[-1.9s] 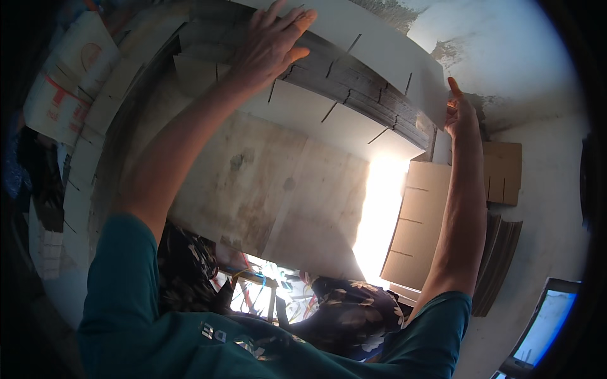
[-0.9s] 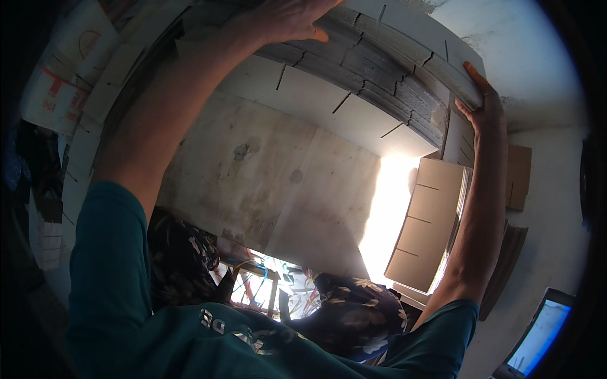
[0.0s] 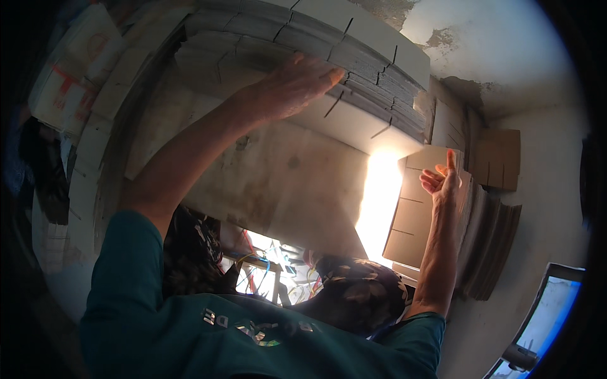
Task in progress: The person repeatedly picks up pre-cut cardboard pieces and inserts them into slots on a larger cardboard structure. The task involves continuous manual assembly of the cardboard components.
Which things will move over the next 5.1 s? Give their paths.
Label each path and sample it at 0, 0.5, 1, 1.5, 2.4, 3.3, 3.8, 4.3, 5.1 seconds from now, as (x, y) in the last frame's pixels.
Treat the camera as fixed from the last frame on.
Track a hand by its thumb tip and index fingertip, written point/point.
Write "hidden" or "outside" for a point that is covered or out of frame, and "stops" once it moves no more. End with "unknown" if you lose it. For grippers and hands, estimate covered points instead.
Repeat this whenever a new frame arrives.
short slotted cardboard piece: (415, 207) (415, 207) (426, 201) (481, 207) (450, 156) (410, 174) (419, 155) (420, 149) (414, 161)
long slotted cardboard strip: hidden hidden hidden (294, 98) (292, 133) (279, 202) (308, 217) (314, 219) (307, 227)
long slotted cardboard strip: hidden hidden hidden hidden hidden hidden (281, 90) (285, 95) (289, 125)
left hand: (313, 99)/(337, 78) (330, 110)/(348, 93) (338, 100)/(338, 99) (342, 107)/(348, 100) (347, 146)/(353, 145) (356, 231)/(355, 231) (350, 120)/(364, 96) (350, 103)/(359, 101) (358, 135)/(364, 135)
right hand: (448, 152)/(439, 163) (414, 246)/(442, 240) (435, 231)/(440, 238) (466, 241)/(465, 240) (420, 220)/(456, 211) (392, 227)/(411, 218) (388, 227)/(400, 221) (389, 227)/(403, 220) (390, 234)/(404, 225)

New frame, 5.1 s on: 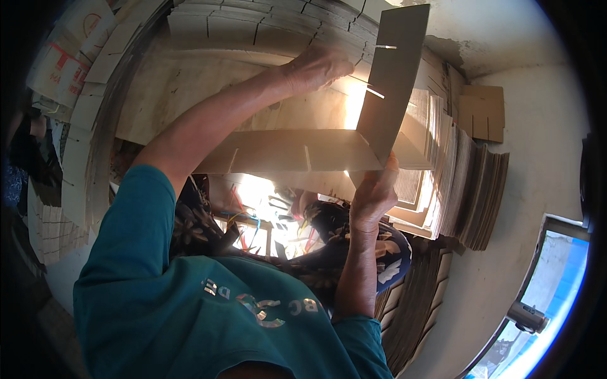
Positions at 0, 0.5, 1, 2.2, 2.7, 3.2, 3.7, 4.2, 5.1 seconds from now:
short slotted cardboard piece: (391, 95) (390, 123) (375, 108) (369, 128) (347, 152) (356, 157) (351, 163) stops
long slotted cardboard strip: (289, 151) (285, 159) (281, 163) (267, 170) (256, 175) (256, 163) (256, 161) (256, 161) (237, 150)
long slotted cardboard strip: (270, 68) (282, 99) (294, 128) (281, 141) (266, 153) (263, 131) (248, 109) stops
long slotted cardboard strip: hidden (273, 47) (268, 42) (269, 61) (266, 86) (276, 89) (249, 83) stops
short slotted cardboard piece: (411, 175) (411, 175) (411, 175) (411, 175) (411, 175) (411, 175) (411, 175) (429, 160) (276, 246)
left hand: (334, 73)/(340, 72) (356, 121)/(360, 113) (326, 53)/(337, 39) (337, 78)/(347, 73) (323, 92)/(329, 90) (275, 85)/(280, 61) (237, 123)/(243, 105) (249, 118)/(254, 93) (261, 157)/(256, 150)
right hand: (374, 161)/(387, 151) (365, 178)/(385, 161) (353, 182)/(366, 169) (352, 195)/(367, 180) (351, 201)/(355, 192) (361, 191)/(365, 186) (409, 173)/(429, 171) (428, 168)/(433, 177) (375, 193)/(394, 165)

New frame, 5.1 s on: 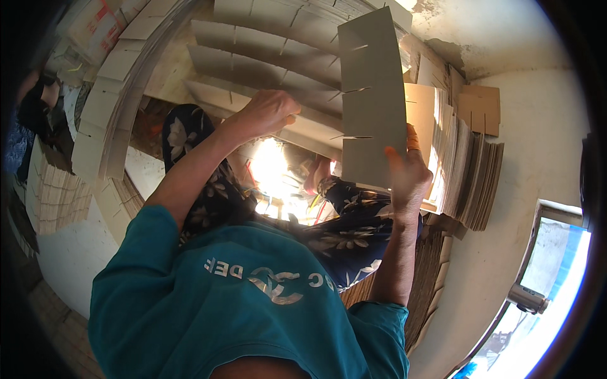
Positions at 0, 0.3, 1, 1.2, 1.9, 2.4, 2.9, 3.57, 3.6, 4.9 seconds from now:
long slotted cardboard strip: (270, 112) (269, 111) (271, 107) (271, 109) (280, 113) (282, 114) (290, 117) (290, 117) (290, 117) (278, 108)
short slotted cardboard piece: (372, 99) (367, 98) (358, 93) (356, 92) (344, 95) (338, 99) (323, 71) stops
short slotted cardboard piece: (421, 118) (421, 118) (421, 118) (421, 118) (421, 118) (421, 118) (421, 118) (477, 112) (476, 103) (289, 75)
left hand: (290, 121)/(287, 114) (292, 117)/(287, 113) (294, 117)/(290, 110) (295, 117)/(292, 109) (295, 118)/(286, 112) (292, 117)/(286, 112) (291, 113)/(293, 95) (265, 105)/(267, 90) (263, 104)/(265, 90) (270, 96)/(270, 93)
right hand: (393, 151)/(409, 127) (388, 144)/(402, 117) (384, 140)/(395, 111) (382, 132)/(391, 103) (357, 137)/(365, 110) (337, 145)/(350, 119) (422, 156)/(442, 156) (466, 147)/(477, 148) (470, 143)/(485, 142) (320, 99)/(320, 81)

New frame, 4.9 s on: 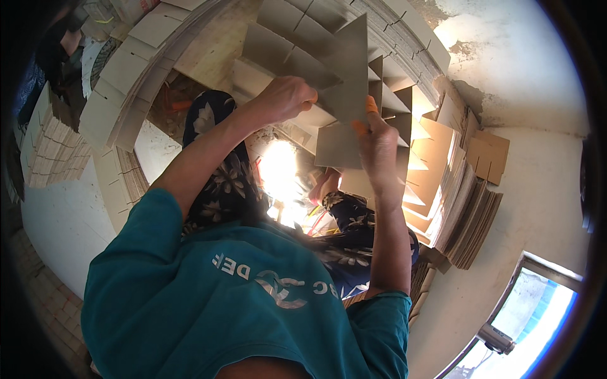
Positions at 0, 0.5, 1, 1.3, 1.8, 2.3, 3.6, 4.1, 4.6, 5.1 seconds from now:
long slotted cardboard strip: (311, 118) (309, 121) (309, 119) (310, 119) (310, 121) (310, 119) (311, 120) (320, 128) (320, 128) (293, 111)
short slotted cardboard piece: (344, 97) (342, 100) (338, 97) (342, 96) (344, 100) (341, 99) (317, 157) stops
short slotted cardboard piece: (429, 163) (429, 163) (429, 163) (429, 163) (429, 163) (429, 163) (429, 163) (429, 163) (489, 166) (346, 62)
left hand: (307, 105)/(307, 101) (303, 109)/(304, 105) (301, 110)/(304, 103) (303, 110)/(306, 102) (303, 109)/(305, 103) (303, 109)/(305, 103) (301, 110)/(305, 101) (278, 104)/(288, 81) (274, 96)/(283, 73) (262, 89)/(270, 76)
right hand: (358, 122)/(361, 105) (351, 130)/(359, 109) (348, 129)/(357, 102) (354, 125)/(359, 103) (352, 129)/(362, 103) (340, 133)/(357, 102) (342, 134)/(356, 111) (413, 182)/(432, 181) (471, 188)/(475, 193) (368, 97)/(387, 62)

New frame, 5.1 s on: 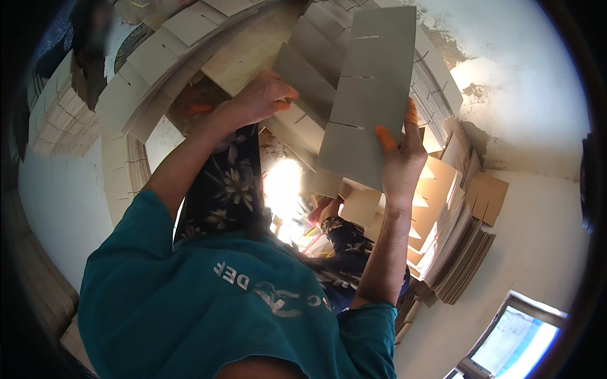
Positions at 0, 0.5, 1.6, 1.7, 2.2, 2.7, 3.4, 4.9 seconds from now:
long slotted cardboard strip: (311, 135) (300, 131) (295, 127) (294, 127) (292, 125) (304, 133) (321, 144) hidden
short slotted cardboard piece: (370, 98) (350, 90) (332, 87) (331, 87) (321, 92) (318, 94) (305, 107) hidden
left hand: (285, 108)/(294, 97) (294, 108)/(296, 100) (293, 112)/(295, 107) (293, 112)/(295, 107) (293, 111)/(295, 107) (297, 108)/(297, 105) (293, 114)/(306, 97) (239, 15)/outside
right hand: (384, 133)/(407, 103) (367, 112)/(387, 82) (353, 108)/(365, 84) (354, 108)/(365, 83) (336, 113)/(349, 76) (321, 108)/(333, 85) (355, 105)/(364, 101) (446, 214)/(460, 206)

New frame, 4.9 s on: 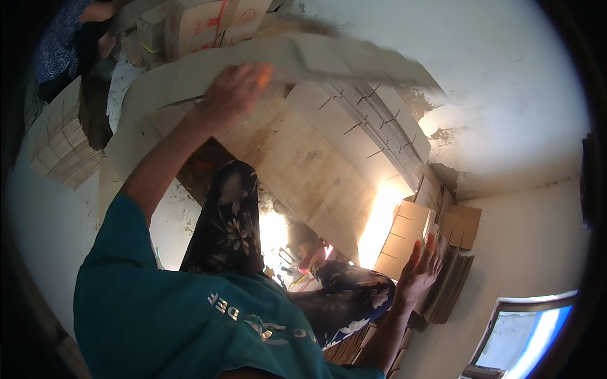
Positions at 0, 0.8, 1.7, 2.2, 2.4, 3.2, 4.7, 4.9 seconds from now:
short slotted cardboard piece: (402, 239) (402, 239) (409, 238) (447, 231) (441, 204) (438, 191) (422, 184) (422, 184)
long slotted cardboard strip: (341, 128) (341, 128) (341, 128) (341, 128) (341, 128) (337, 147) (342, 206) (341, 205)
left hand: (250, 88)/(270, 67) (275, 202)/(283, 192) (296, 194)/(301, 186) (326, 176)/(334, 162) (349, 171)/(361, 156) (374, 168)/(378, 169) (374, 155)/(383, 152) (377, 158)/(384, 157)
right hand: (420, 244)/(431, 235) (403, 277)/(410, 280) (411, 265)/(409, 269) (430, 245)/(435, 248) (416, 230)/(430, 228) (404, 227)/(428, 222) (389, 225)/(400, 221) (389, 225)/(400, 220)

